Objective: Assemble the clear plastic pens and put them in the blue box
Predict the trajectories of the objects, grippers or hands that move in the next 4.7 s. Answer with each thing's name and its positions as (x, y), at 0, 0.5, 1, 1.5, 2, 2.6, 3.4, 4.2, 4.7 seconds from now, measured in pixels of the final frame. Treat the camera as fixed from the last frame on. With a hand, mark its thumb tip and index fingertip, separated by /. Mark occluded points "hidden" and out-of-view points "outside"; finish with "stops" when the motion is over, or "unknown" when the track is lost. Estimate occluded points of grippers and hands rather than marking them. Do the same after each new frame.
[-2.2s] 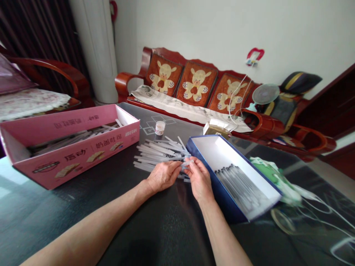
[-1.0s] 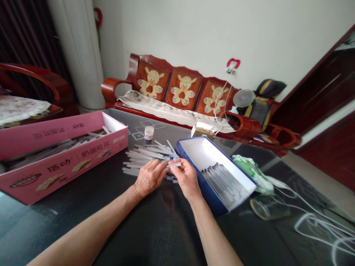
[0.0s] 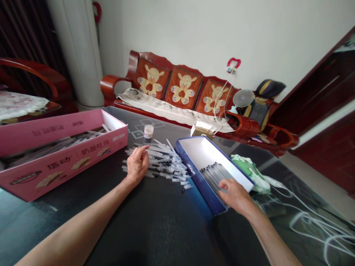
clear plastic pen: hidden (159, 159) (157, 144) (155, 155) (152, 158) (153, 158) (158, 159) (157, 161) (161, 160)
left hand: (145, 152)/(149, 148) (134, 148)/(137, 142) (147, 152)/(151, 146) (154, 159)/(161, 150) (157, 157)/(156, 154) (157, 157)/(156, 153) (160, 162)/(164, 156) (161, 162)/(161, 161) (161, 164)/(168, 157)
right hand: (222, 189)/(220, 189) (159, 162)/(157, 162) (160, 148)/(160, 146) (177, 162)/(175, 159) (181, 178)/(178, 179) (172, 173)/(171, 176) (178, 164)/(176, 165) (180, 163)/(177, 162) (184, 157)/(187, 158)

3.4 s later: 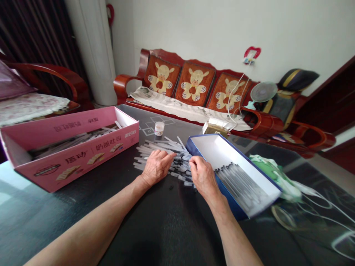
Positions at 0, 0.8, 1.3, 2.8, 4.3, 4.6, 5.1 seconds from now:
clear plastic pen: (169, 157) (169, 159) (173, 158) (174, 160) stops
left hand: (172, 160)/(176, 154) (173, 160)/(172, 159) (173, 162)/(180, 155) (176, 164)/(180, 158) (178, 167)/(181, 163) stops
right hand: (192, 163)/(189, 164) (193, 162)/(189, 161) (198, 156)/(200, 157) (184, 162)/(184, 159) (184, 165)/(183, 162) (186, 164)/(183, 170) (186, 165)/(183, 167)

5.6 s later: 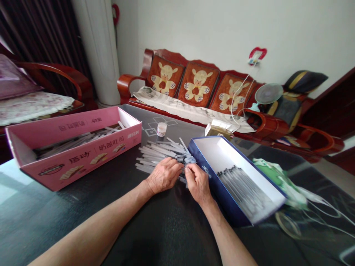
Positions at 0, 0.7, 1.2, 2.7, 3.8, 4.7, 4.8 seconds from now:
clear plastic pen: (176, 165) (173, 163) (168, 159) (182, 169) (223, 168) hidden hidden
clear pen cap: hidden (190, 186) (189, 185) (188, 165) hidden hidden hidden
left hand: (181, 171)/(183, 168) (180, 165)/(179, 161) (172, 155)/(175, 150) (184, 170)/(177, 179) (180, 170)/(188, 158) (153, 146)/(155, 139) (150, 145)/(151, 137)
right hand: (187, 168)/(184, 172) (194, 159)/(190, 168) (191, 182)/(188, 184) (189, 164)/(189, 162) (231, 172)/(224, 170) (180, 170)/(176, 171) (171, 172)/(168, 174)

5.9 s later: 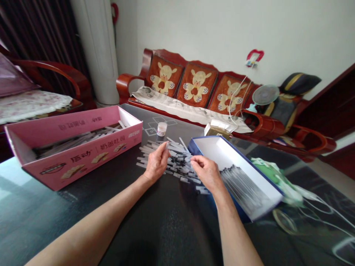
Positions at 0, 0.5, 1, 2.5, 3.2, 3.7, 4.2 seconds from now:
clear plastic pen: (166, 150) (167, 153) (172, 159) (174, 157) stops
black ink refill: hidden hidden hidden (190, 155) (181, 155) hidden hidden
left hand: (169, 150)/(170, 143) (170, 154)/(170, 150) (175, 161)/(174, 162) (178, 162)/(180, 157) (175, 161)/(178, 151) (173, 161)/(179, 153) (176, 163)/(180, 155)
right hand: (192, 162)/(189, 161) (179, 166)/(175, 164) (180, 161)/(176, 160) (203, 149)/(211, 146) (182, 157)/(177, 156) (185, 166)/(183, 162) (188, 158)/(186, 157)

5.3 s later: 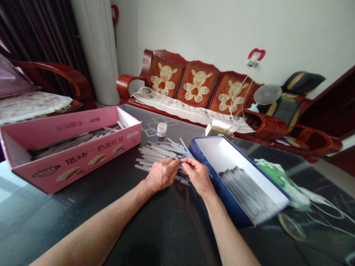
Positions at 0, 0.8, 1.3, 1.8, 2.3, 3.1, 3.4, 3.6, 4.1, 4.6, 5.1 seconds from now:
clear plastic pen: (175, 161) (174, 162) (175, 163) (176, 163) (176, 163) (172, 154) (171, 156) (174, 157) (174, 154) (159, 146) (163, 152)
clear pen cap: hidden hidden hidden hidden hidden hidden (199, 191) (200, 191) (200, 189) (188, 161) (181, 163)
left hand: (178, 167)/(181, 161) (179, 168)/(179, 166) (179, 169)/(180, 167) (180, 169)/(180, 168) (179, 168)/(181, 166) (172, 160)/(179, 157) (173, 161)/(179, 158) (174, 162)/(181, 158) (174, 161)/(180, 158) (161, 143)/(153, 137) (161, 145)/(153, 140)
right hand: (183, 163)/(181, 161) (184, 163)/(182, 167) (185, 162)/(185, 172) (185, 161)/(186, 172) (184, 160)/(184, 175) (204, 198)/(195, 196) (206, 194)/(198, 191) (209, 193)/(204, 193) (208, 194)/(204, 194) (187, 161)/(190, 160) (181, 164)/(184, 162)

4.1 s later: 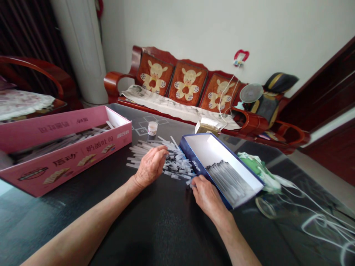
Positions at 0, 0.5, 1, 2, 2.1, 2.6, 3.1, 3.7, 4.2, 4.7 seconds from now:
clear plastic pen: (163, 151) (150, 144) (154, 150) (158, 152) (158, 151) (166, 158) (224, 166) hidden hidden hidden
clear plastic pen barrel: hidden hidden hidden hidden hidden hidden hidden hidden (146, 170) (156, 151)
clear pen cap: (189, 182) (177, 157) (171, 159) hidden hidden hidden hidden hidden hidden hidden
left hand: (163, 158)/(169, 154) (151, 141)/(144, 136) (151, 143)/(144, 139) (156, 145)/(149, 145) (156, 145)/(150, 144) (164, 149)/(159, 145) (158, 147)/(157, 144) (144, 143)/(144, 138) (140, 141)/(140, 136) (141, 140)/(143, 140)
right hand: (196, 186)/(192, 186) (176, 157)/(179, 156) (170, 161)/(174, 158) (173, 159)/(176, 159) (173, 159)/(176, 160) (170, 163)/(168, 161) (232, 172)/(228, 172) (185, 165)/(182, 167) (152, 173)/(154, 172) (163, 161)/(163, 164)

